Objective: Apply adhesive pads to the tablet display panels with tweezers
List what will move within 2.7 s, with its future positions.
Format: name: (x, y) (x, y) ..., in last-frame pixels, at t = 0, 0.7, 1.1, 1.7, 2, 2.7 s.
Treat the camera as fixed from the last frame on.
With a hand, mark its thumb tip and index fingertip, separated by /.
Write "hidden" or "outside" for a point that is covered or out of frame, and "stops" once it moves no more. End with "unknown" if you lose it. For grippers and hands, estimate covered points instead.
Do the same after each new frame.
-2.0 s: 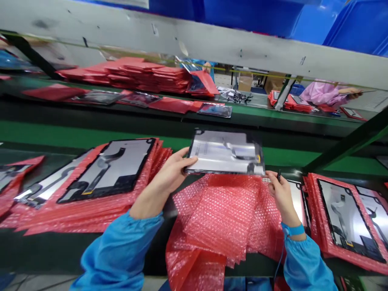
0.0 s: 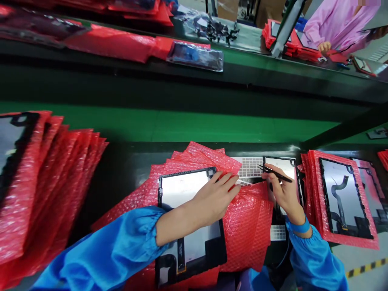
black tweezers: (276, 174) (257, 157) (261, 156) (235, 172) (237, 180) (236, 180)
left hand: (230, 200)/(238, 188) (241, 199)/(239, 178) (244, 208)/(241, 182) (222, 233)/(218, 203) (219, 234)/(218, 204) (218, 233)/(218, 197)
right hand: (268, 172)/(263, 166) (250, 154)/(249, 159) (261, 150)/(257, 157) (231, 167)/(232, 175) (233, 175)/(232, 182) (231, 176)/(230, 183)

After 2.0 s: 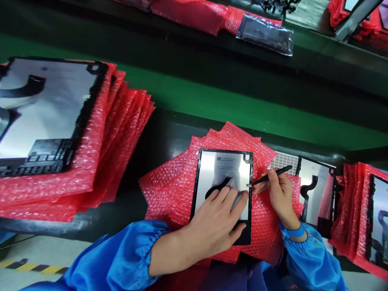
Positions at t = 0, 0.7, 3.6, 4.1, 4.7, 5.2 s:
black tweezers: (272, 175) (270, 175) (345, 243) (261, 207) (301, 217) (283, 222)
tablet display panel: (222, 196) (222, 196) (100, 192) (174, 192) (222, 193) (222, 193)
red bubble wrap bag: (226, 198) (226, 198) (260, 226) (217, 197) (214, 195) (214, 195)
left hand: (242, 221)/(246, 193) (241, 220)/(247, 186) (20, 181)/(57, 164) unknown
right hand: (270, 168)/(264, 176) (268, 169)/(261, 176) (324, 239)/(310, 205) (248, 206)/(248, 196) (301, 211)/(288, 210) (276, 219)/(273, 218)

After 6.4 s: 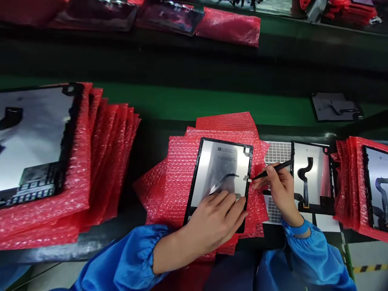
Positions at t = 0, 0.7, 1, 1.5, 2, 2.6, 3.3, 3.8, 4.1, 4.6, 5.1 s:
black tweezers: (271, 171) (225, 155) (222, 157) (222, 155) (223, 156) (252, 166) (288, 166) (277, 159) (283, 160) (270, 163) (255, 167)
tablet display panel: (219, 184) (219, 184) (219, 184) (219, 184) (219, 184) (219, 184) (197, 195) (9, 136) (20, 145) stops
tablet display panel: (336, 107) (336, 107) (336, 107) (336, 107) (336, 107) (336, 107) (336, 107) (336, 107) (336, 107) (336, 107) (254, 92)
red bubble wrap bag: (211, 188) (211, 188) (211, 188) (211, 188) (211, 188) (211, 188) (195, 203) (12, 151) (28, 158) stops
left hand: (243, 209)/(244, 199) (196, 171)/(203, 162) (196, 171)/(203, 163) (197, 170)/(202, 165) (202, 165)/(202, 163) (175, 169)/(174, 178) (159, 172)/(163, 155) outside outside (239, 105)/(232, 105) (244, 78)/(239, 79)
right hand: (268, 166)/(265, 172) (211, 153)/(216, 159) (208, 154)/(212, 160) (208, 153)/(212, 159) (209, 153)/(212, 157) (243, 164)/(241, 164) (282, 160)/(276, 161) (275, 157)/(266, 155) (283, 158)/(272, 156) (269, 160)/(259, 164) (250, 166)/(242, 166)

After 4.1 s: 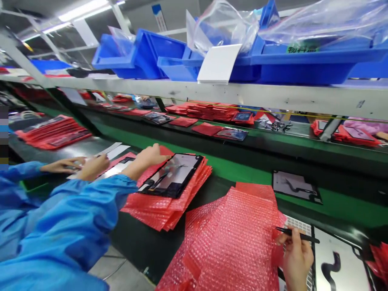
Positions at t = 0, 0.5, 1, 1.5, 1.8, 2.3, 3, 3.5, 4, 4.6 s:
black tweezers: (297, 235) (285, 235) (272, 235) (309, 243) (307, 228) (300, 221) (300, 221) (286, 224) (279, 223) (279, 223)
tablet display panel: (296, 187) (296, 187) (285, 175) (248, 215) (239, 238) (240, 234) stops
left hand: (174, 155)/(168, 154) (266, 181)/(261, 179) (271, 166)/(268, 166) (243, 173)/(241, 171) (245, 198)/(241, 196) (252, 231)/(255, 221) (254, 240)/(257, 230) (254, 249)/(261, 241) (259, 256)/(262, 239) (259, 258)/(262, 238)
right hand: (295, 230)/(288, 230) (283, 229)/(276, 234) (268, 230)/(261, 230) (306, 234)/(299, 236) (301, 222)/(300, 227) (294, 217)/(294, 222) (292, 217)/(294, 223) (284, 217)/(283, 226) (273, 218)/(273, 226) (274, 218)/(273, 227)

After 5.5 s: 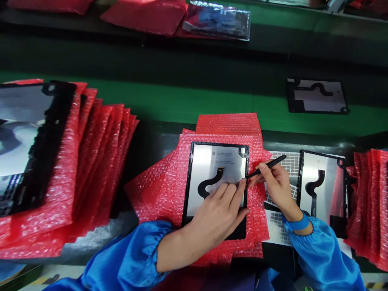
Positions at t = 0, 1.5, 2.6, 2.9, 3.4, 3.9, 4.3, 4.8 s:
black tweezers: (266, 167) (299, 213) (302, 213) (299, 207) (214, 158) (214, 159) (216, 158) (254, 175)
left hand: (246, 205)/(245, 181) (256, 243)/(261, 228) (260, 244)/(264, 227) (246, 267)/(244, 237) (223, 223)/(224, 189) (222, 226)/(219, 193) (223, 226)/(219, 194) (184, 177)/(185, 179)
right hand: (259, 163)/(257, 169) (289, 209)/(287, 209) (295, 207)/(291, 208) (291, 201)/(288, 202) (196, 153)/(207, 162) (198, 154)/(208, 161) (199, 155)/(207, 159) (246, 171)/(244, 174)

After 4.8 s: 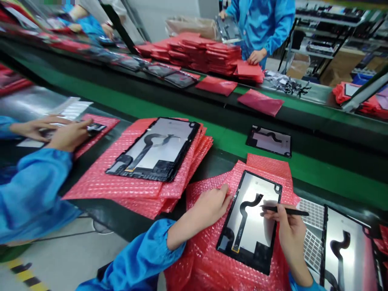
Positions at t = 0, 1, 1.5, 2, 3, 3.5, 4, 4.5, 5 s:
black tweezers: (285, 210) (299, 213) (296, 213) (287, 218) (338, 222) (316, 207) (314, 207) (311, 201) (298, 196)
tablet display panel: (251, 221) (152, 142) (157, 144) stops
tablet display panel: (269, 140) (269, 140) (269, 140) (264, 167) (256, 203) stops
red bubble wrap bag: (250, 225) (147, 152) (152, 153) stops
left hand: (229, 195)/(227, 197) (147, 116)/(148, 120) (183, 111)/(179, 108) unknown
right hand: (281, 204)/(274, 208) (294, 206)/(290, 205) (293, 209)/(286, 206) (281, 215)/(276, 206) (344, 218)/(322, 210) (313, 202)/(305, 204) (309, 202)/(304, 207) (311, 195)/(301, 201) (297, 190)/(289, 196)

